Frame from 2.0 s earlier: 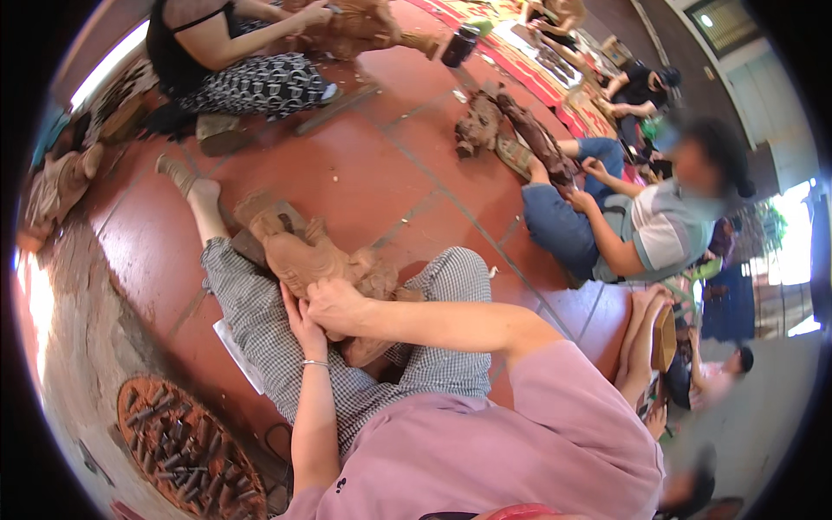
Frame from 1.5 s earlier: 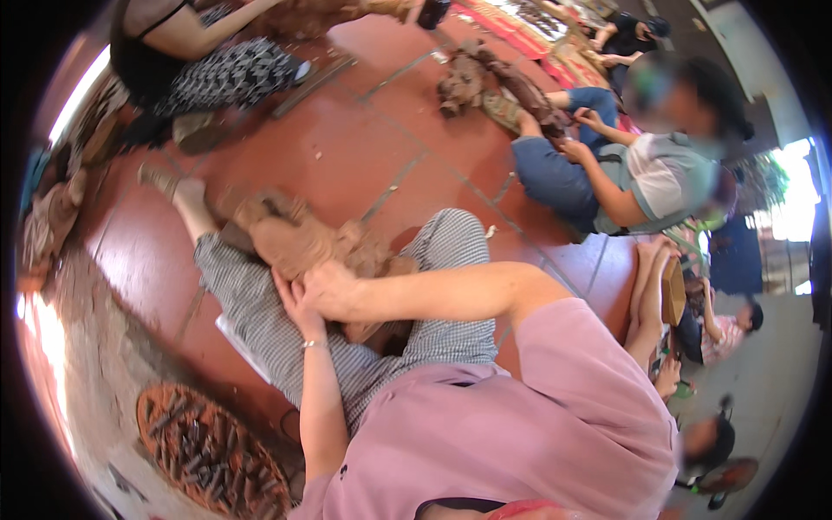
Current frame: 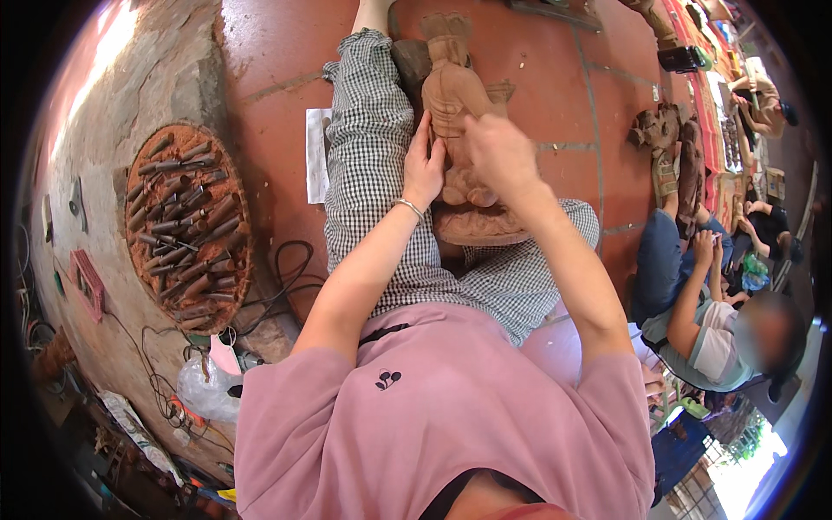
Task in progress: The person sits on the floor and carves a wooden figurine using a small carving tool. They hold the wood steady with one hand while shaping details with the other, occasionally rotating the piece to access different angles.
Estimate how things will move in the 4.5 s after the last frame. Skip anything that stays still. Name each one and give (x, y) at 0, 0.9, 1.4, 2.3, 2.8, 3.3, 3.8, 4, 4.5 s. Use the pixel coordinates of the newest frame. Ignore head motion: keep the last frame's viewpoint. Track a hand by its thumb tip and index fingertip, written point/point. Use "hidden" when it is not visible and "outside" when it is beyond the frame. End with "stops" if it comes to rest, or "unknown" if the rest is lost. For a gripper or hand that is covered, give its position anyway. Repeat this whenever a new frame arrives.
small dark abrasive piece: hidden hidden hidden (472, 146) (469, 132) (473, 145) (473, 126) (471, 132) (474, 134)
right hand: (474, 137)/(473, 128) (474, 158)/(482, 154) (469, 150)/(473, 144) (476, 158)/(488, 154) (469, 139)/(482, 141) (477, 154)/(491, 157) (470, 132)/(483, 135) (472, 142)/(486, 142) (477, 145)/(491, 143)

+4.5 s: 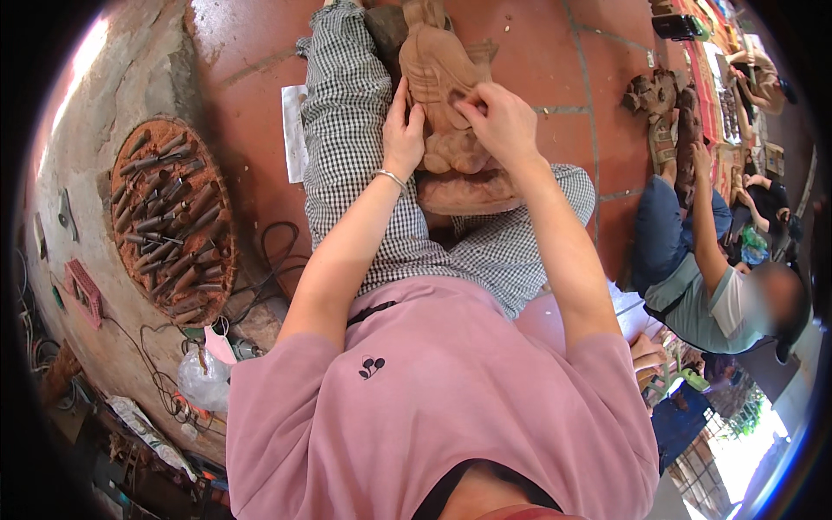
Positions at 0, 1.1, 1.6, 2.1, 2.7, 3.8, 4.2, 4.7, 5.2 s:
carved wooden figurine: (447, 99) (453, 104) (455, 102) (449, 99) (458, 105) (460, 107) (457, 108) (463, 105) (459, 101)
small dark abrasive piece: (456, 97) (483, 112) (476, 111) (454, 104) (526, 111) (498, 111) hidden hidden hidden
left hand: (417, 106)/(404, 79) (416, 106)/(406, 78) (412, 107)/(403, 79) (415, 108)/(406, 79) (412, 107)/(401, 78) (477, 90)/(467, 49) (474, 90)/(467, 50) unknown
right hand: (460, 109)/(475, 106) (486, 119)/(500, 116) (475, 116)/(485, 110) (462, 112)/(473, 107) (523, 114)/(534, 109) (500, 116)/(508, 115) (489, 105)/(498, 105) (489, 113)/(497, 113) (483, 104)/(493, 106)

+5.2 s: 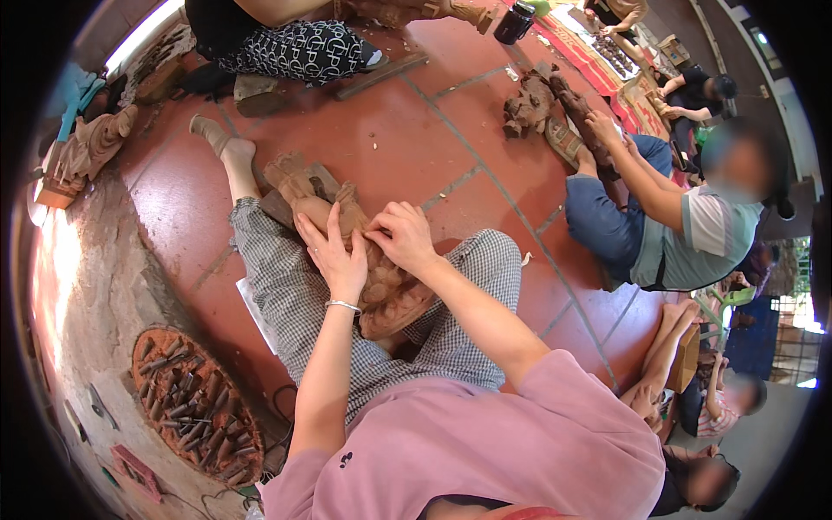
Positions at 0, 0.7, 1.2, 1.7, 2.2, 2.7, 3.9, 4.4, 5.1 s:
right hand: (372, 236)/(379, 233) (369, 224)/(374, 226) (374, 234)/(378, 234) (380, 240)/(382, 232) (373, 235)/(375, 230) (382, 233)/(388, 227) (385, 218)/(396, 218) (412, 226)/(413, 226) (384, 242)/(379, 240)

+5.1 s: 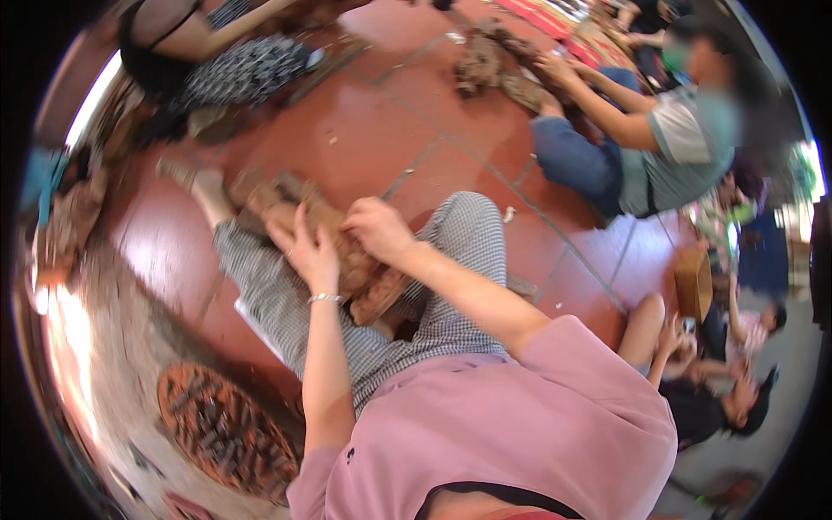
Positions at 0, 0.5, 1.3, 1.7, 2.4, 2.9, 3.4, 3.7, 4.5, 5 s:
left hand: (319, 225)/(301, 205) (302, 232)/(289, 216) (405, 400)/(406, 391) (409, 394)/(411, 387) (378, 421)/(371, 407) (371, 419)/(365, 403) (374, 420)/(367, 407) (370, 419)/(365, 410) (342, 426)/(341, 424) (352, 443)/(355, 446)
right hand: (353, 230)/(347, 229) (399, 244)/(392, 233) (514, 381)/(510, 374) (507, 359)/(508, 355) (406, 390)/(397, 384) (385, 405)/(376, 395) (381, 408)/(372, 401) (378, 408)/(370, 399) (374, 385)/(372, 373) (495, 296)/(486, 305)

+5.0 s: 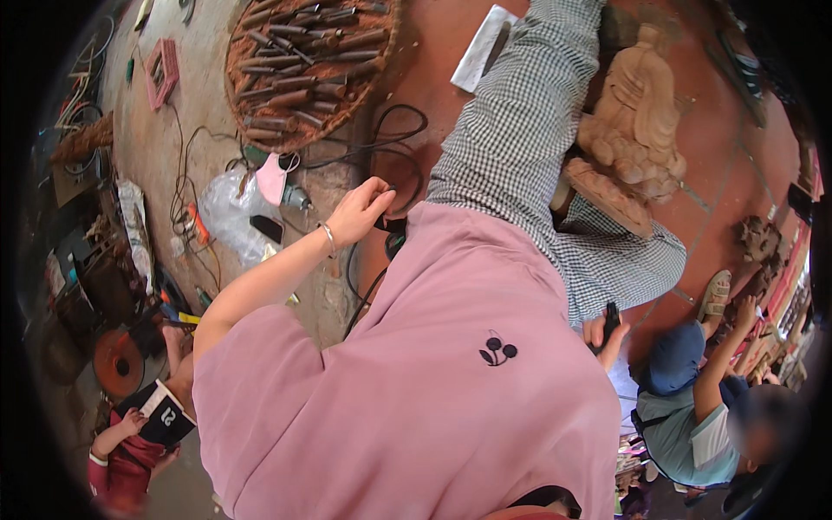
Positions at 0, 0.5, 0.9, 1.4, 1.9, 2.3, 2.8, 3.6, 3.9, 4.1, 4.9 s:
small black corded device: (611, 320) (524, 261) (460, 223) (401, 190) (407, 205) (405, 187) hidden hidden hidden hidden hidden
left hand: (392, 191)/(386, 194) (375, 193)/(367, 195) (387, 170)/(378, 170) (398, 213)/(393, 185) (406, 223)/(400, 207) (392, 218)/(384, 213) (367, 219)/(364, 212) (364, 190)/(351, 174) (365, 183)/(357, 168) (460, 109)/(459, 96) (668, 105)/(667, 99)
right hand: (626, 325)/(610, 312) (703, 340)/(690, 329) (730, 341)/(720, 330) (688, 349)/(680, 340) (631, 355)/(627, 350) (585, 362)/(583, 358) (545, 362)/(546, 359) (520, 352)/(525, 347) (502, 353)/(508, 348) (516, 353)/(522, 347) (676, 165)/(675, 157)

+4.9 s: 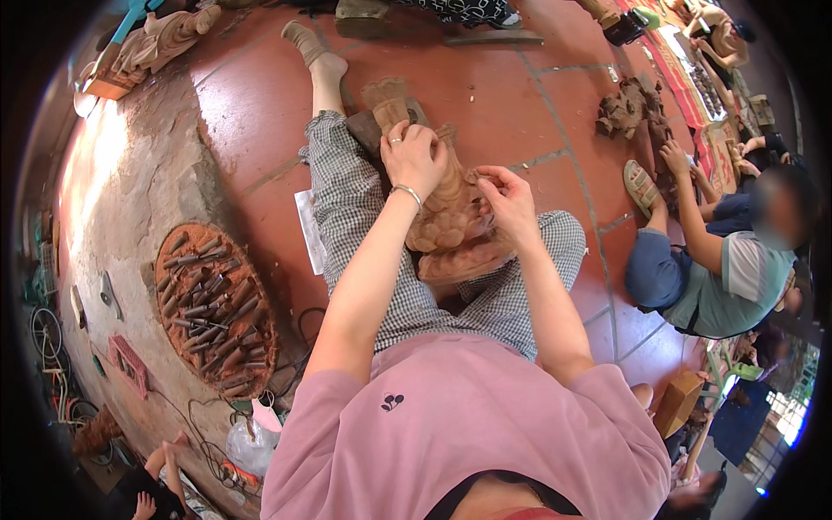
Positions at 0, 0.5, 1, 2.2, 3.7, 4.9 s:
small dark abrasive piece: (473, 175) (446, 142) hidden hidden hidden hidden
left hand: (438, 144)/(434, 141) (411, 122)/(417, 118) stops
right hand: (481, 180)/(477, 173) (448, 152)/(450, 152) (448, 153)/(443, 153) (447, 147)/(445, 146) (456, 176)/(455, 177) (455, 186)/(455, 182)

